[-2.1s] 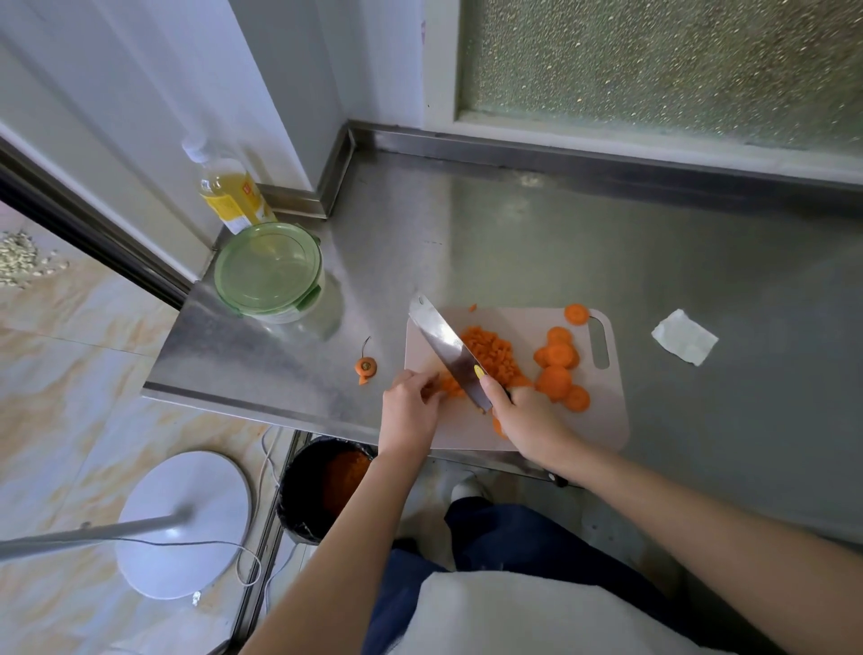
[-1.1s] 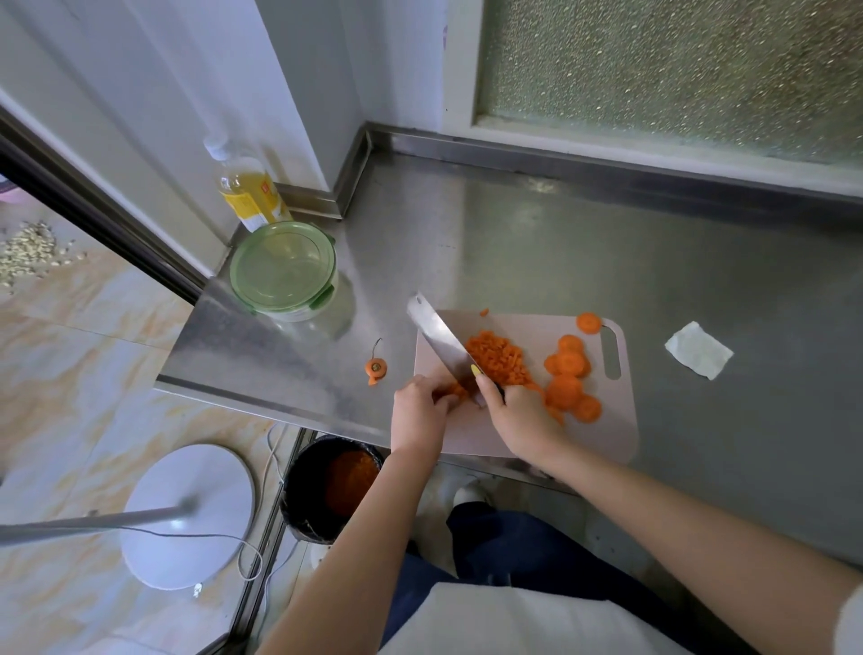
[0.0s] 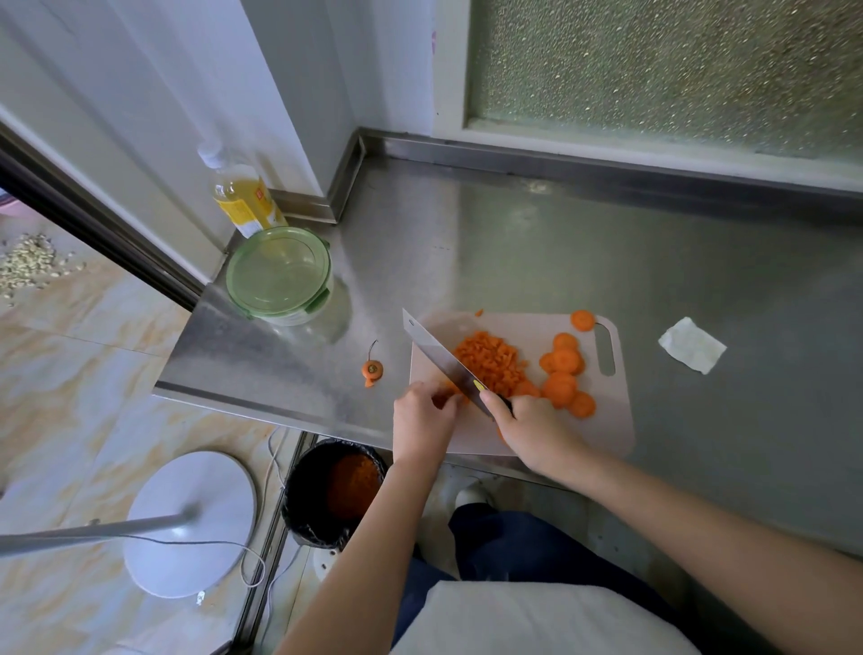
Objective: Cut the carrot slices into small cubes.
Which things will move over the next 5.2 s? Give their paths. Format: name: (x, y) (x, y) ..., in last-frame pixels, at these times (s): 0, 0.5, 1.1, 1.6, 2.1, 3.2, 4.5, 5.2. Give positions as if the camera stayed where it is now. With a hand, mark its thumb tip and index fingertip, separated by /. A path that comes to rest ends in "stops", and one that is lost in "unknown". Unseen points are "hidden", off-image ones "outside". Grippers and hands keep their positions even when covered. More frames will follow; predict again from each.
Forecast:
kitchen knife with black handle: (461, 375) (460, 374) (451, 368) (467, 361) (465, 376) (470, 364) (483, 345) (588, 305)
bunch of carrot strips: (452, 393) (455, 392) (455, 389) (458, 391) (457, 393) (463, 387) (471, 374) hidden
left hand: (455, 395)/(458, 389) (450, 395)/(459, 392) (449, 393)/(460, 386) (434, 387)/(439, 381) (452, 400)/(454, 396) (446, 393)/(450, 388) (461, 392)/(470, 386) (554, 392)/(549, 360)
right hand: (482, 387)/(501, 424) (483, 380)/(504, 414) (471, 378)/(490, 416) (489, 371)/(507, 416) (484, 386)/(498, 421) (489, 372)/(502, 412) (500, 352)/(505, 394) (606, 320)/(602, 376)

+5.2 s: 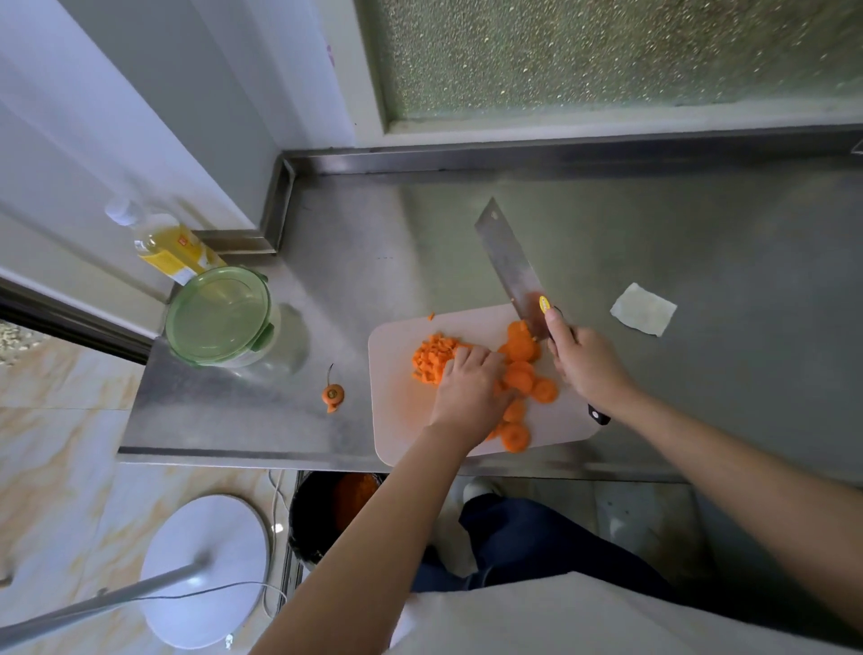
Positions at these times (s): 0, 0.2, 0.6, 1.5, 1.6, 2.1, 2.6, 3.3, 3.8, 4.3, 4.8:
kitchen knife with black handle: (527, 293) (539, 295) (534, 306) (413, 393) (421, 387) (425, 390) (438, 358) (479, 348) (473, 372) (462, 406) (463, 421)
small stack of carrot slices: hidden hidden (514, 384) (384, 404) (388, 404) (405, 395) stops
pile of diced carrot: (440, 359) (440, 359) (440, 359) (440, 359) (440, 359) (440, 359) (440, 359) (442, 363) (449, 377) (446, 361) (446, 362)
left hand: (513, 383)/(504, 353) (518, 383)/(515, 348) (514, 380)/(508, 360) (391, 406)/(379, 400) (396, 405)/(383, 398) (414, 404)/(407, 389) (421, 385)/(397, 355) (468, 376)/(436, 344) (410, 372)/(426, 347) (472, 387)/(475, 365) (493, 391)/(502, 376)
right hand: (546, 305)/(554, 360) (556, 311)/(568, 365) (554, 322)/(567, 375) (431, 401)/(461, 448) (440, 393)/(468, 442) (442, 400)/(470, 445) (460, 365)/(475, 413) (497, 339)/(505, 393) (481, 392)/(522, 411) (474, 434)/(513, 420) (477, 442)/(497, 413)

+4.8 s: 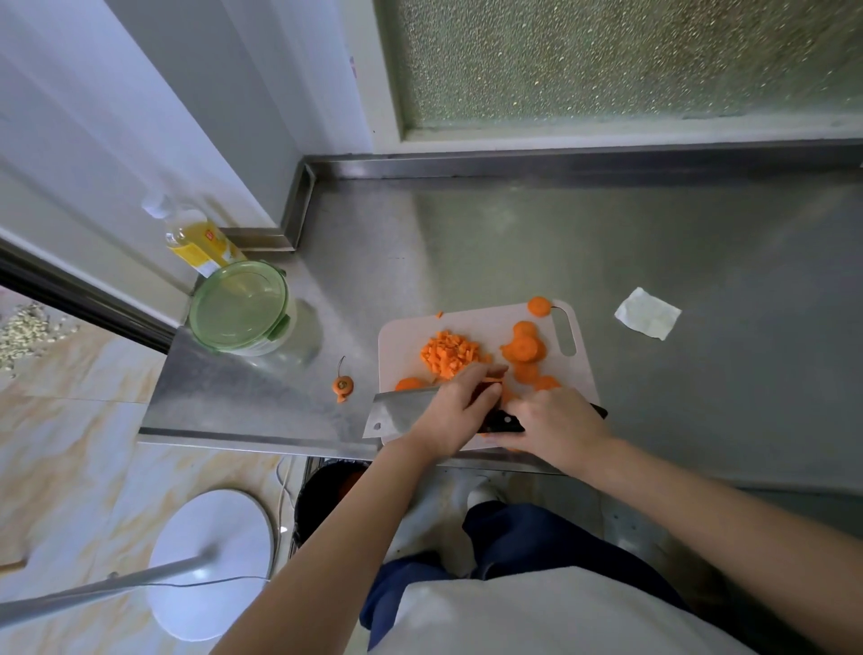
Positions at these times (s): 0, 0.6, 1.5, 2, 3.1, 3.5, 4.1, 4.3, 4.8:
kitchen knife with black handle: (467, 413) (472, 415) (466, 402) (466, 404) (446, 366) (432, 380) (428, 385) stops
small stack of carrot slices: (411, 389) (411, 389) hidden hidden (412, 392) (413, 394) (423, 406) stops
left hand: (496, 384)/(505, 371) (467, 361)/(495, 379) (436, 346)/(453, 343) (427, 377)/(438, 371) (420, 400)/(396, 373) (418, 400)/(409, 380) (411, 402)/(405, 396) stops
right hand: (479, 433)/(500, 407) (495, 445)/(530, 430) (483, 432)/(526, 421) (479, 426)/(512, 413) (464, 385)/(493, 420) (445, 390)/(465, 431) (445, 396)/(466, 442) (445, 381)/(468, 437) (442, 388)/(467, 420)

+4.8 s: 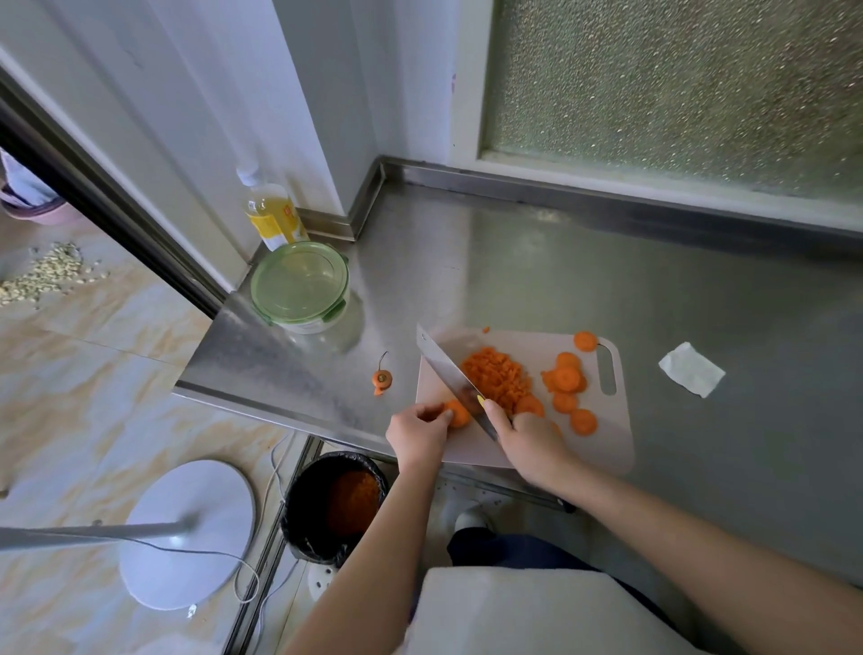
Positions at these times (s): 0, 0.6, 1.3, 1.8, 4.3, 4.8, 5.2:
right hand: (487, 400)/(502, 437) (501, 425)/(507, 394) (484, 388)/(495, 432) (485, 394)/(498, 443) (478, 414)/(499, 443) (481, 406)/(494, 445) (476, 401)/(495, 459)

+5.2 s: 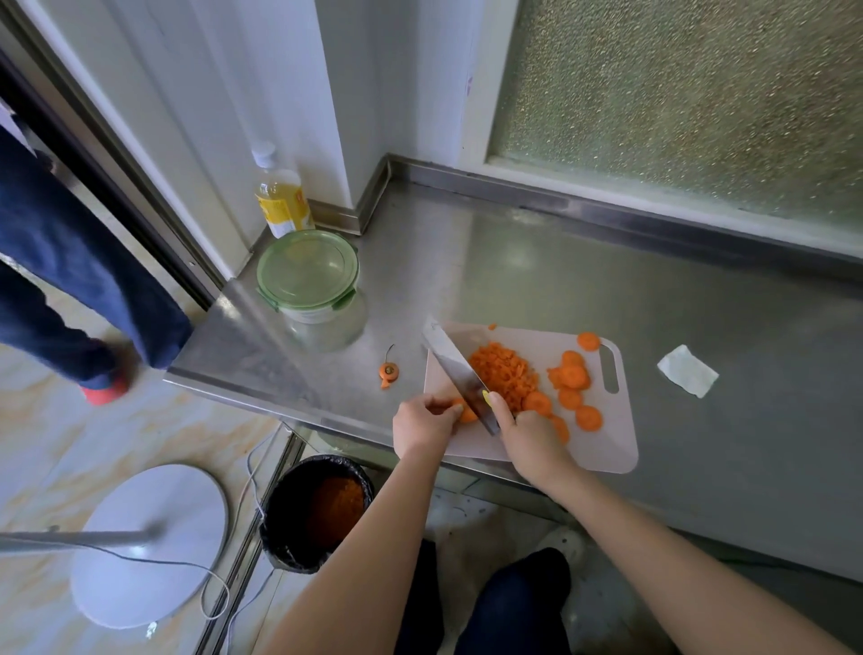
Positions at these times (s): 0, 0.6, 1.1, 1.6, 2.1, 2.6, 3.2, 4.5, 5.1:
kitchen knife with black handle: (473, 389) (473, 396) (460, 389) (461, 386) (469, 384) (467, 398) (458, 389) (470, 399) (455, 391)
right hand: (489, 393)/(507, 451) (492, 399)/(509, 456) (476, 407)/(492, 442) (478, 397)/(486, 435) (488, 385)/(505, 441) (485, 402)/(509, 455) (473, 399)/(494, 455) (485, 397)/(505, 457) (470, 403)/(479, 430)

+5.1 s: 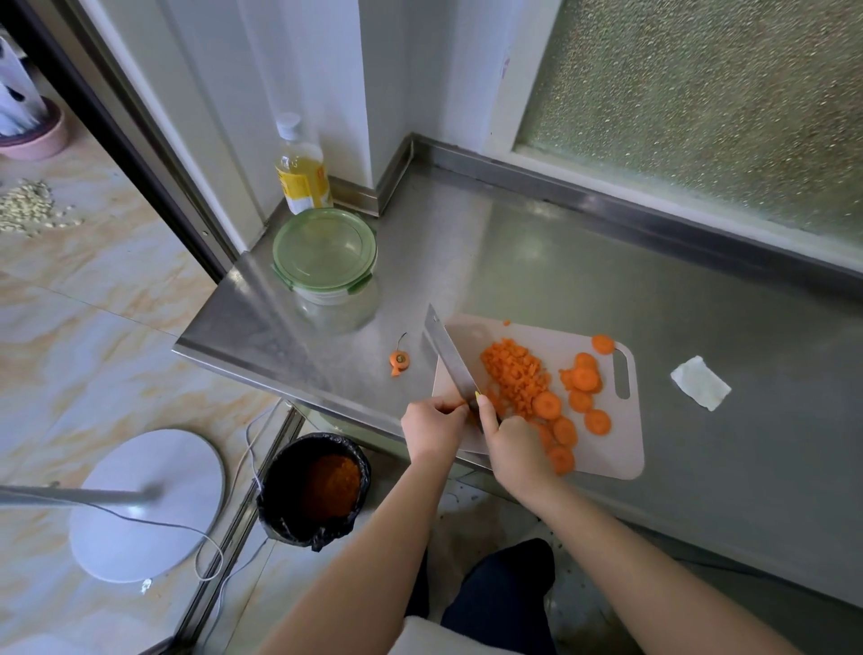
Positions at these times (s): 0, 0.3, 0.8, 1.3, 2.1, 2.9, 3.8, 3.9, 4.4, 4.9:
kitchen knife with black handle: (467, 385) (472, 383) (479, 379) (516, 363) (539, 361) (551, 360) (536, 378) (522, 385) (487, 401) (492, 411)
small stack of carrot slices: (471, 412) (473, 413) (474, 413) (479, 399) (483, 393) (484, 391) (476, 404) (473, 401) (469, 402) (469, 411)
left hand: (463, 405)/(467, 411) (464, 404)/(467, 401) (464, 403)/(466, 396) (458, 397)/(454, 389) (481, 395)/(470, 377) (497, 378)/(487, 377) (471, 382)/(468, 369) (478, 400)/(463, 359) (471, 411)/(466, 382) (473, 372)/(480, 358)
right hand: (482, 400)/(486, 425) (489, 390)/(502, 449) (496, 374)/(506, 429) (537, 357)/(541, 412) (555, 358)/(564, 414) (568, 357)/(575, 414) (551, 382)/(562, 438) (539, 394)/(543, 449) (495, 414)/(512, 463) (495, 446)/(533, 462)

